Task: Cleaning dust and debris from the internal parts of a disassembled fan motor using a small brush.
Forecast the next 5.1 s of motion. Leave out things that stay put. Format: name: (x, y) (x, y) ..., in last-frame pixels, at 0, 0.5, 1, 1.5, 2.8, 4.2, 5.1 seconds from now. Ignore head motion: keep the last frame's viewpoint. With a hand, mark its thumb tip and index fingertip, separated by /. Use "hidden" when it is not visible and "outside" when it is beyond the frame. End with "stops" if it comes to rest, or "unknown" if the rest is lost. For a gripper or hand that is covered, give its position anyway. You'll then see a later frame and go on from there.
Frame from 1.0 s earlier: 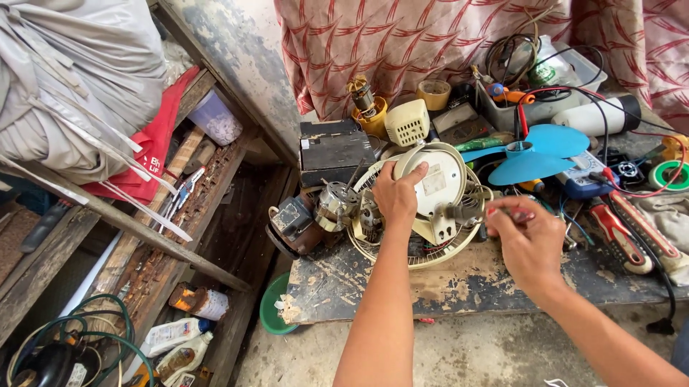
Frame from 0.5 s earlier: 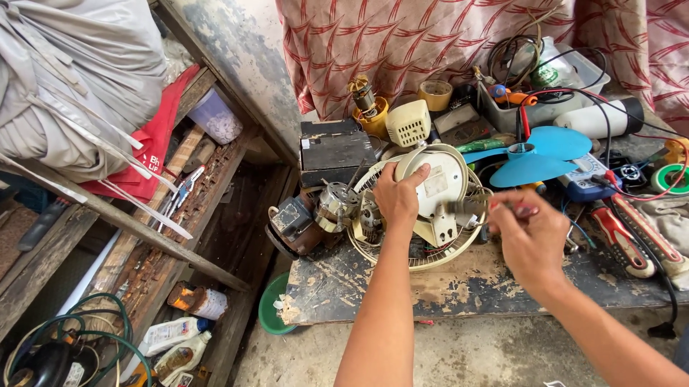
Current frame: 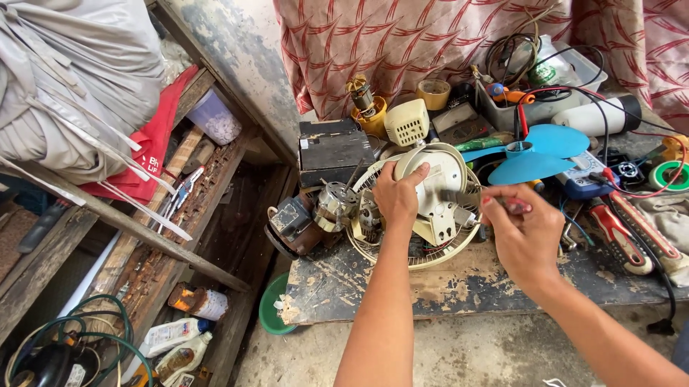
small red-handled paintbrush: (482, 201) (480, 194) (477, 207) (478, 207) (482, 207) (488, 169) (488, 194)
right hand: (488, 200)/(484, 195) (488, 198)/(481, 188) (488, 209)/(480, 203) (488, 209)/(479, 202) (492, 213)/(484, 206) (492, 171)/(492, 164) (497, 197)/(485, 191)

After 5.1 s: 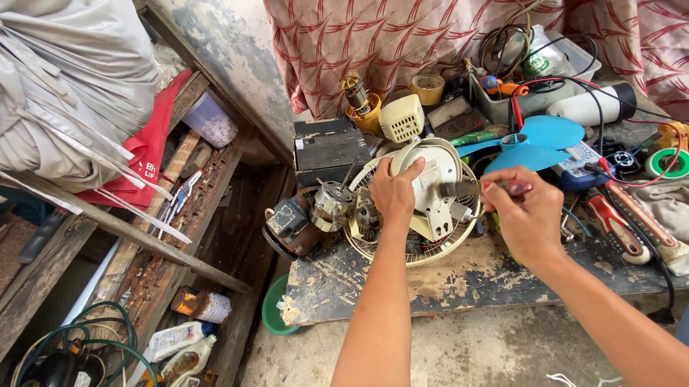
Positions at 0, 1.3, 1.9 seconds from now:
small red-handled paintbrush: (482, 189) (473, 210) (488, 203)
left hand: (424, 157)/(407, 162) (414, 148)/(404, 166) (414, 149)/(388, 157)
right hand: (491, 192)/(480, 186) (482, 209)/(474, 205) (489, 207)/(480, 210)

